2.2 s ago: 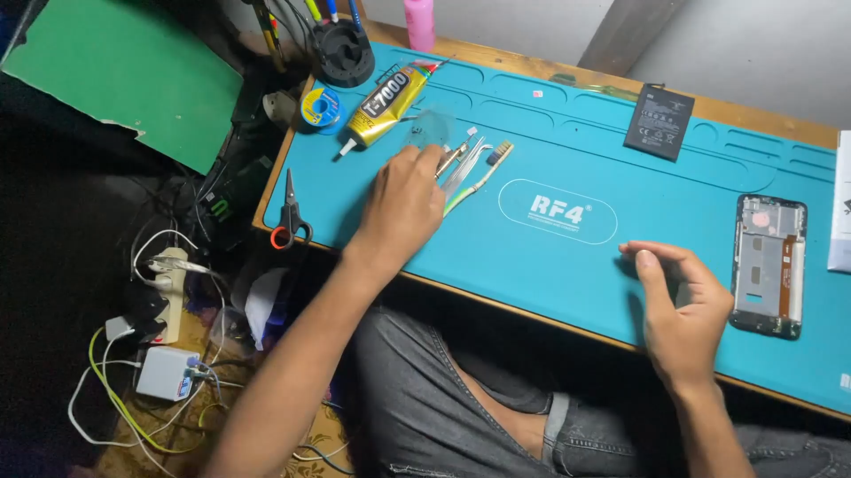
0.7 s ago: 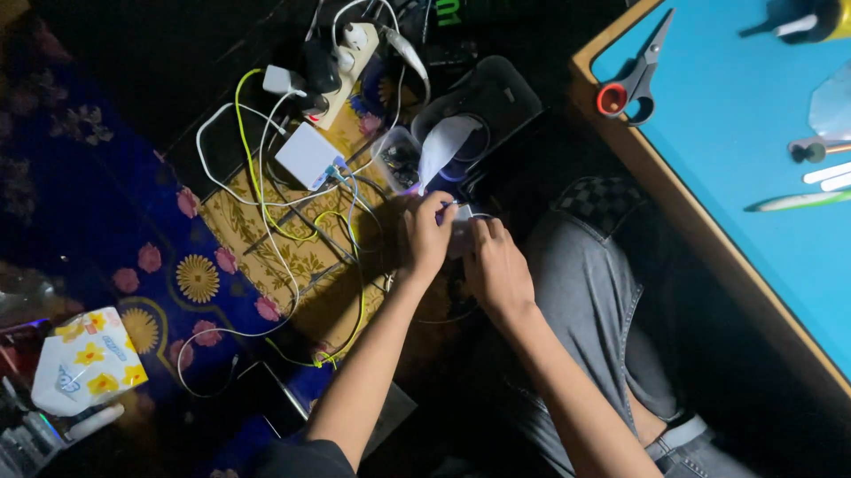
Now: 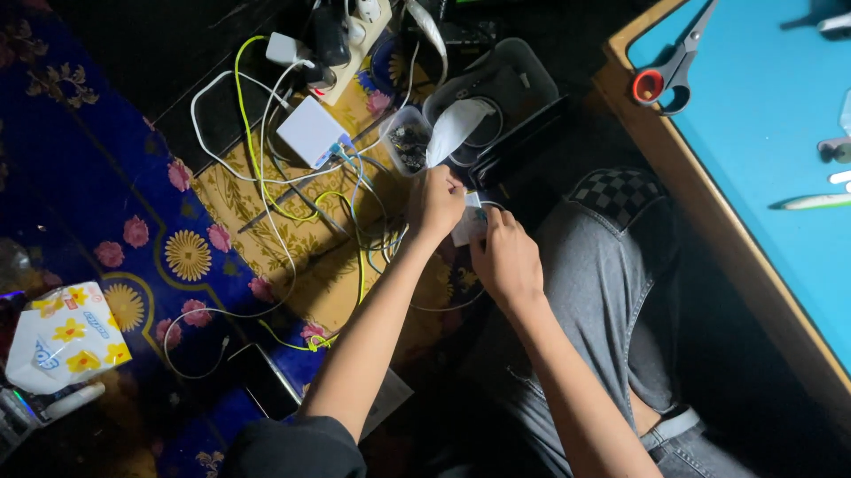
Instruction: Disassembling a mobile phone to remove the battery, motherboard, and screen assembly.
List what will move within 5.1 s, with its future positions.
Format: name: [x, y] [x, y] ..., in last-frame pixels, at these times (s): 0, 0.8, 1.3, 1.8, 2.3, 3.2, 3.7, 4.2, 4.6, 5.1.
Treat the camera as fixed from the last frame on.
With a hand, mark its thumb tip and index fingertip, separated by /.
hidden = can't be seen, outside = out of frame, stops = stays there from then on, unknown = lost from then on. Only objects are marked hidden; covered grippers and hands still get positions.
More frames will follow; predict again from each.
silver phone battery with yellow edges: [469, 222] [457, 216] [486, 214] [483, 215] [479, 218] outside outside outside outside outside
thin charging cable with blue clips: [459, 197] [417, 220] [417, 222] [417, 222] [417, 222] [417, 222] [417, 222] hidden hidden hidden
left hand: [460, 189]/[459, 191] [454, 233]/[457, 235] [366, 158]/[364, 156] [369, 130]/[365, 135] [368, 137]/[364, 130] outside outside outside outside outside
right hand: [478, 239]/[489, 214] [474, 229]/[485, 213] [479, 202]/[483, 207] [474, 202]/[479, 208] [474, 207]/[478, 209] outside outside outside outside outside

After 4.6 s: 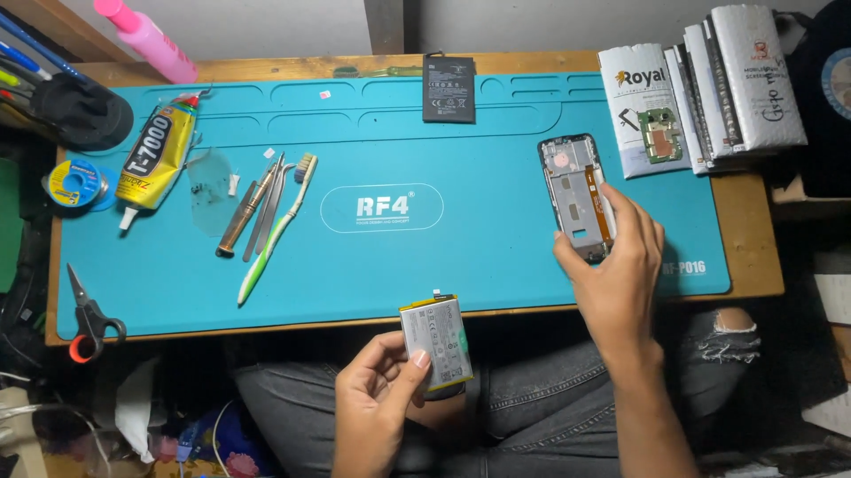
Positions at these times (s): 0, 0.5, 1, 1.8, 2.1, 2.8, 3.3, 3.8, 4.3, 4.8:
silver phone battery with yellow edges: [436, 343] [422, 338] [409, 336] [433, 340] [433, 314] [423, 222] [426, 224] [426, 225] [413, 227] [413, 227]
opened phone frame with orange flex cable: [578, 198] [552, 257] [517, 269] [577, 202] [577, 188] [576, 191] stops
green motherboard with copper shield: [660, 135] [660, 135] [660, 135] [660, 135] [660, 135] [660, 135] [655, 132] [650, 140] [524, 255] [405, 277]
left hand: [424, 362]/[427, 344] [411, 345]/[420, 316] [446, 383]/[397, 296] [426, 344]/[419, 304] [424, 330]/[410, 287] [409, 227]/[404, 200] [410, 231]/[405, 207] [409, 235]/[406, 216] [510, 282]/[487, 224] [396, 292]/[407, 280]
right hand: [565, 241]/[606, 189] [613, 281]/[544, 229] [553, 279]/[496, 246] [562, 230]/[598, 184] [562, 214]/[602, 171] [658, 152]/[679, 113] [648, 158]/[685, 116] [638, 165]/[670, 119] [532, 273]/[535, 215] [548, 207]/[596, 169]

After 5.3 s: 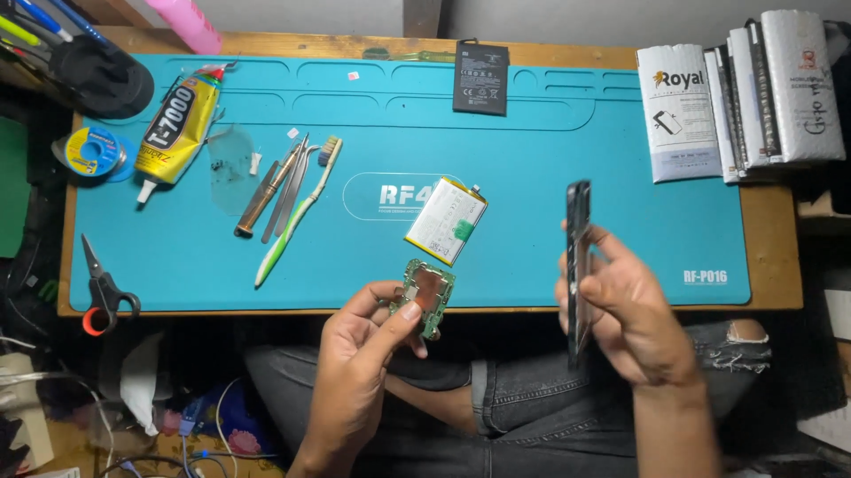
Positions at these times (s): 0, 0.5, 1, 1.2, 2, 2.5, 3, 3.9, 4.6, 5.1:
opened phone frame with orange flex cable: [578, 272] [478, 349] [481, 345] [477, 343] [535, 189] [532, 211] [472, 234] [461, 241] [473, 237] [476, 237]
green motherboard with copper shield: [424, 295] [445, 302] [462, 297] [462, 296] [399, 185] [405, 207] [425, 191] [446, 200] [449, 191] [451, 188]
left hand: [409, 314]/[414, 294] [427, 317]/[435, 297] [440, 311]/[450, 289] [444, 309]/[452, 285] [393, 191]/[389, 180] [401, 209]/[395, 197] [414, 202]/[409, 189] [432, 199]/[441, 189] [408, 195]/[408, 169] [428, 193]/[421, 170]
right hand: [539, 291]/[547, 257] [493, 348]/[488, 298] [496, 351]/[496, 298] [494, 349]/[495, 294] [556, 190]/[576, 156] [559, 210]/[572, 171] [479, 222]/[484, 176] [475, 230]/[484, 172] [481, 227]/[493, 170] [480, 224]/[490, 165]

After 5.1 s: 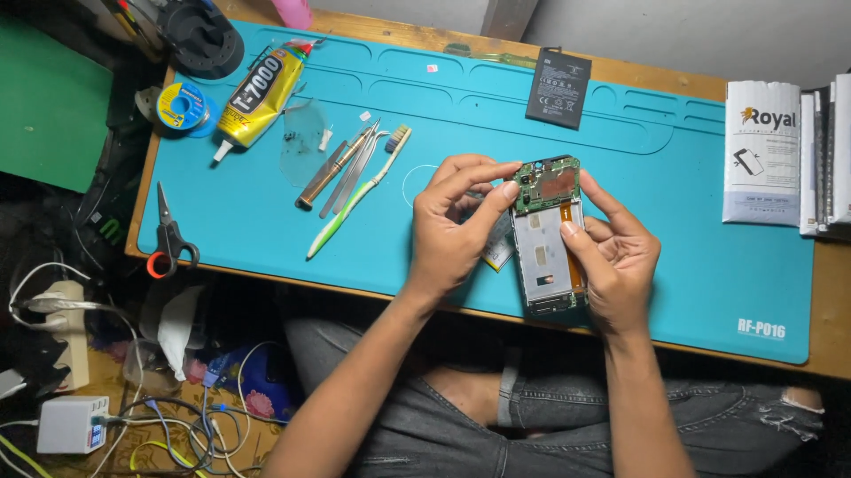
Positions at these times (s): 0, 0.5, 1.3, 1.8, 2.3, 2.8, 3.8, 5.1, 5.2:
opened phone frame with orange flex cable: [548, 238] [545, 236] [546, 239] [538, 239] [535, 241] [544, 273] [547, 261] stops
green motherboard with copper shield: [545, 185] [542, 185] [542, 183] [534, 187] [531, 190] [539, 229] [543, 216] [544, 209] [544, 208]
left hand: [520, 185]/[518, 163] [515, 184]/[514, 165] [504, 189]/[504, 166] [525, 194]/[501, 171] [527, 190]/[497, 174] [530, 201]/[524, 211] [536, 212]/[522, 200] [539, 209]/[527, 196] [539, 206]/[528, 194]
right hand: [563, 224]/[582, 169] [558, 222]/[578, 166] [559, 221]/[583, 165] [555, 225]/[571, 172] [559, 229]/[601, 162] [559, 224]/[547, 217] [571, 239]/[560, 204] stops

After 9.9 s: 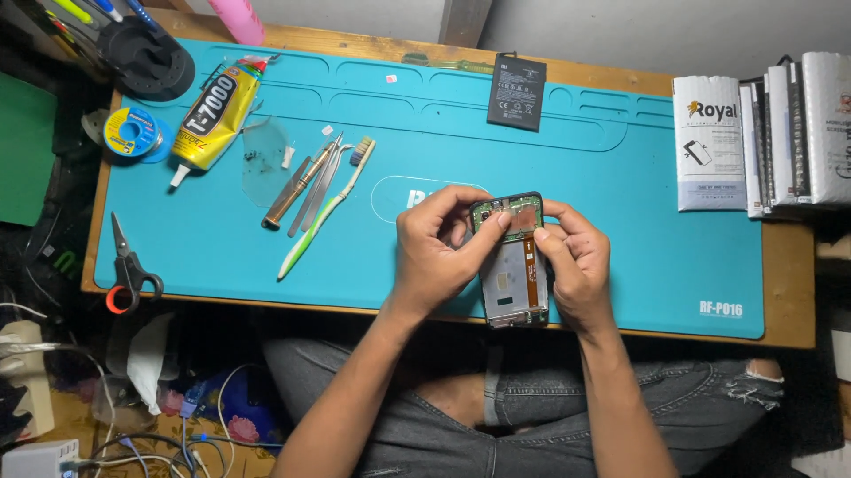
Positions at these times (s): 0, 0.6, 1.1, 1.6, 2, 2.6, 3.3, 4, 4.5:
opened phone frame with orange flex cable: [511, 260] [511, 261] [511, 263] [510, 264] [509, 264] [506, 263] [501, 259] [505, 261] [565, 263]
green motherboard with copper shield: [508, 218] [508, 221] [509, 222] [507, 224] [506, 224] [503, 219] [499, 212] [502, 215] [569, 210]
left hand: [502, 218]/[490, 203] [503, 219]/[491, 205] [501, 221]/[492, 207] [500, 224]/[491, 210] [501, 223]/[490, 209] [497, 214]/[490, 198] [495, 209]/[486, 192] [497, 213]/[488, 191] [455, 227]/[441, 203]
right hand: [544, 234]/[529, 213] [542, 236]/[528, 215] [542, 238]/[529, 217] [540, 239]/[528, 220] [539, 237]/[526, 218] [548, 242]/[528, 209] [538, 231]/[519, 201] [533, 236]/[517, 206] [585, 215]/[570, 202]

